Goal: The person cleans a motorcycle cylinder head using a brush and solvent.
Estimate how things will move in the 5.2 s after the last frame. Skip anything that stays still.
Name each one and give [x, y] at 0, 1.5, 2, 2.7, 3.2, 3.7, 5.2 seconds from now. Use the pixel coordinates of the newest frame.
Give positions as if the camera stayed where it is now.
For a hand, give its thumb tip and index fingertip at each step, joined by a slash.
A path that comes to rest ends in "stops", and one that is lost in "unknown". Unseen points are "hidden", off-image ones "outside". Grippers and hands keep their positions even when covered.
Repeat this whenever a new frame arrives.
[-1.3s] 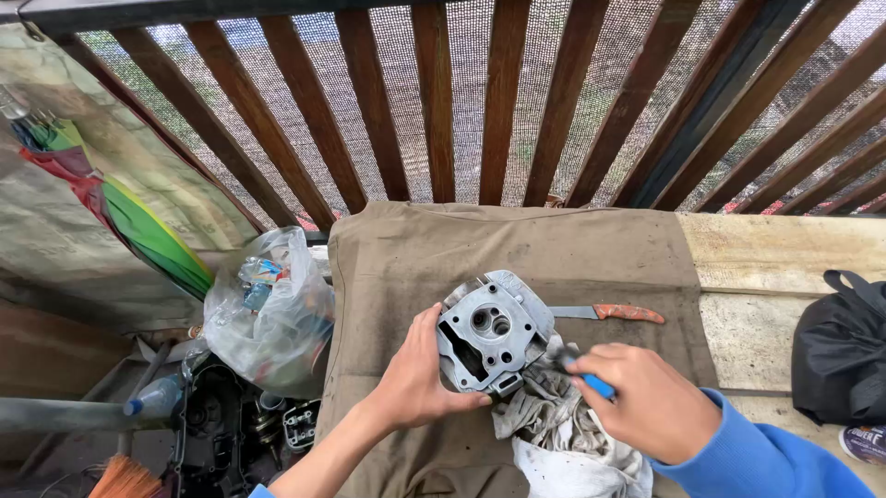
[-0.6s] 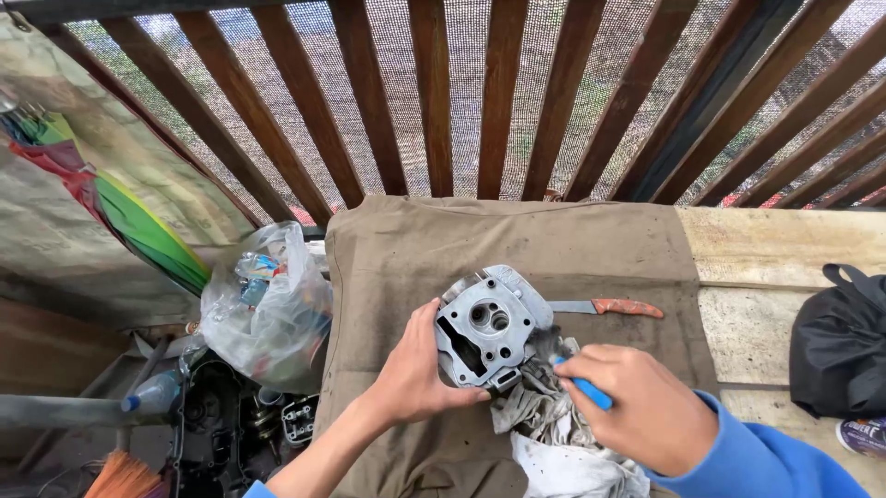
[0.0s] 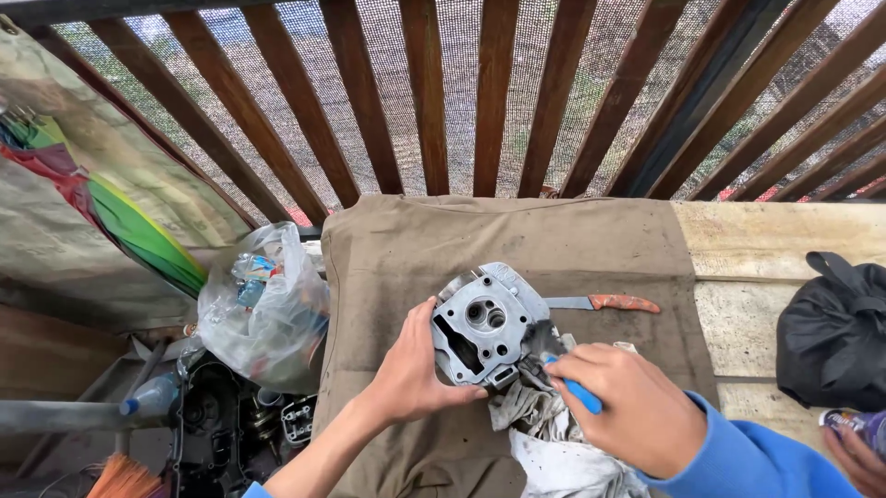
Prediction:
blue-handled paintbrush: [561, 369] [517, 315] [522, 323] [547, 255] [528, 280] [561, 266] [511, 244]
right hand: [557, 389]/[548, 371] [521, 335]/[509, 310] [520, 343]/[514, 318] [547, 261]/[546, 246] [529, 289]/[527, 276] [563, 269]/[561, 260] [503, 256]/[507, 246]

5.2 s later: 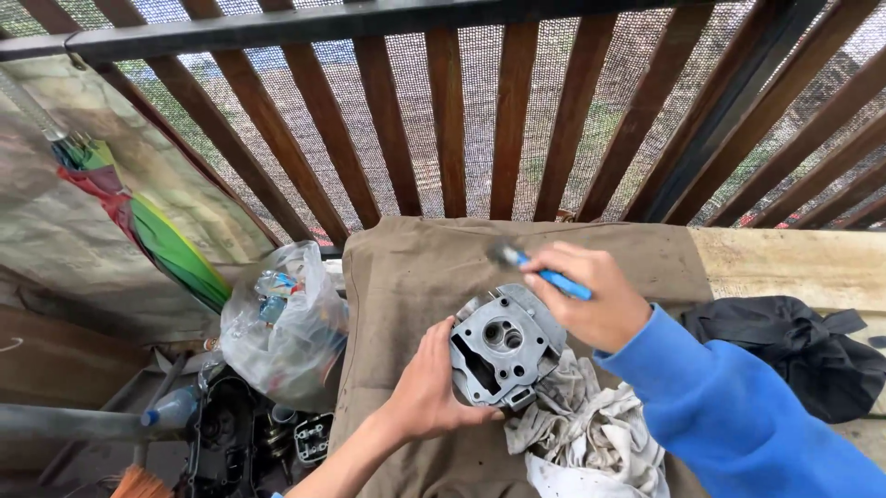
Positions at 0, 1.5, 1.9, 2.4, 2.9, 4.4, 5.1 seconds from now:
blue-handled paintbrush: [534, 268] [580, 301] [555, 301] [576, 302] [584, 315] [619, 393] [580, 336]
left hand: [493, 414]/[446, 315] [495, 417]/[449, 316] [494, 418]/[450, 317] [494, 418]/[449, 318] [495, 418]/[448, 316] [516, 428]/[454, 319] [501, 423]/[447, 320]
right hand: [527, 280]/[531, 270] [566, 288]/[579, 299] [546, 305]/[563, 310] [560, 285]/[577, 296] [563, 307]/[587, 317] [597, 364]/[611, 371] [606, 357]/[593, 341]

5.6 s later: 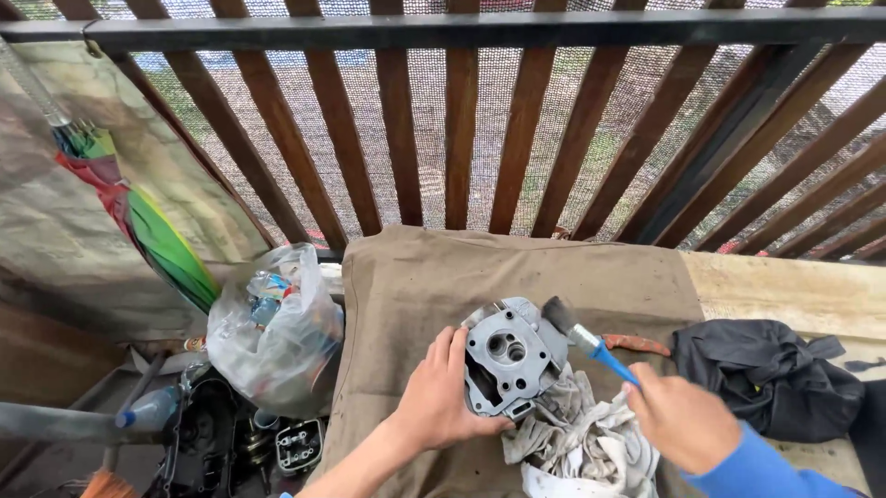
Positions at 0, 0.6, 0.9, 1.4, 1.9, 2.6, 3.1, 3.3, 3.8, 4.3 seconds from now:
blue-handled paintbrush: [598, 350] [575, 362] [740, 278] [602, 339] [544, 309] [577, 297] [553, 386] [635, 331] [617, 384] [613, 445]
right hand: [629, 390]/[633, 375] [604, 402]/[616, 397] [716, 337]/[708, 317] [626, 354]/[632, 334] [534, 306]/[543, 297] [554, 302]/[561, 293] [546, 390]/[546, 374] [609, 351]/[606, 337] [599, 395]/[601, 376] [615, 455]/[595, 423]

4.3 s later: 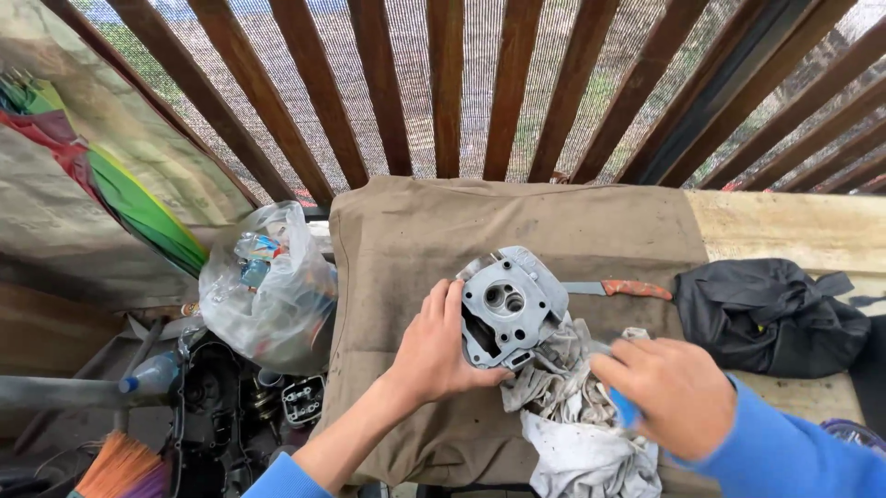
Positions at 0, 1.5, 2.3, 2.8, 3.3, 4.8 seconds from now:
blue-handled paintbrush: [615, 391] [579, 366] [588, 382] [602, 386] [596, 355] [586, 364]
right hand: [616, 400]/[596, 371] [588, 400]/[570, 370] [598, 417]/[576, 382] [602, 398]/[590, 374] [593, 379]/[587, 359] [586, 379]/[585, 364]

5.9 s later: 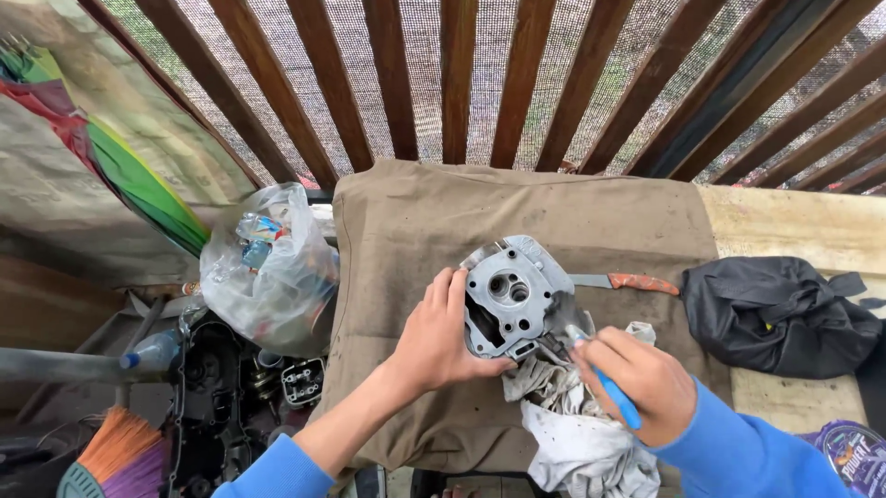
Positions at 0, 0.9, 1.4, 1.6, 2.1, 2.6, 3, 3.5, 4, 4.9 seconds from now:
blue-handled paintbrush: [587, 353] [581, 358] [585, 350] [591, 359] [631, 290] [601, 339] [616, 352] [603, 280] [554, 345] [526, 275]
silver motorcycle cylinder head: [514, 299] [514, 301] [514, 300] [514, 301] [514, 302] [516, 301] [517, 302] [517, 304] [519, 299] [495, 304]
left hand: [506, 366]/[457, 267] [504, 367]/[459, 268] [504, 367]/[458, 268] [505, 368]/[458, 268] [507, 372]/[459, 269] [506, 368]/[460, 268] [507, 369]/[461, 269] [507, 370]/[460, 270] [507, 372]/[464, 270] [512, 368]/[422, 281]
right hand: [585, 372]/[584, 358] [578, 369]/[580, 360] [590, 370]/[581, 345] [591, 369]/[583, 349] [610, 303]/[618, 288] [597, 359]/[594, 337] [610, 367]/[611, 349] [586, 285]/[598, 273] [542, 355]/[543, 338] [517, 285]/[523, 271]

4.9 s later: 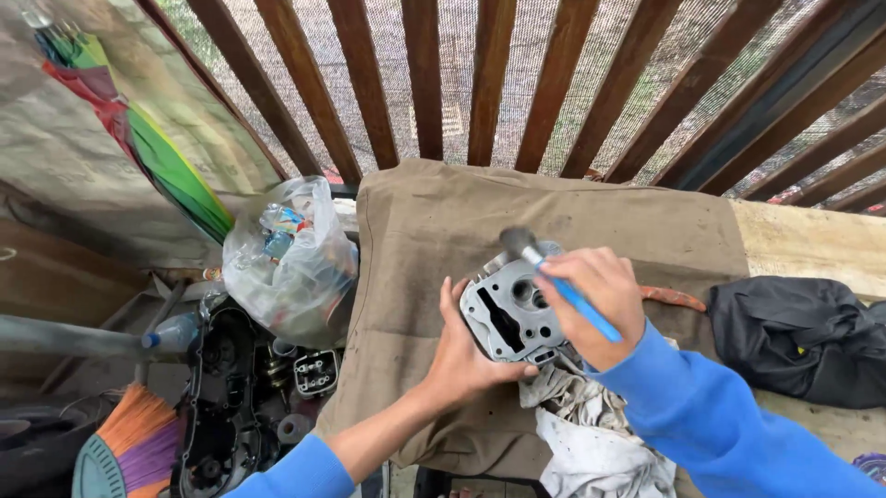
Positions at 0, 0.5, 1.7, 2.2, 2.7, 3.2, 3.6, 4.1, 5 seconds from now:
blue-handled paintbrush: [551, 277] [544, 304] [604, 298] [602, 277] [542, 321] [568, 310] [571, 304] [565, 306] [593, 291]
left hand: [531, 370]/[443, 277] [525, 376]/[461, 273] [486, 359]/[481, 306] [487, 369]/[474, 290] [508, 367]/[472, 273] stops
right hand: [541, 286]/[548, 272] [539, 319]/[537, 298] [592, 317]/[593, 292] [592, 284]/[591, 270] [528, 330]/[530, 317] [557, 319]/[556, 310] [560, 311]/[559, 299] [559, 322]/[555, 296] [582, 299]/[581, 282]

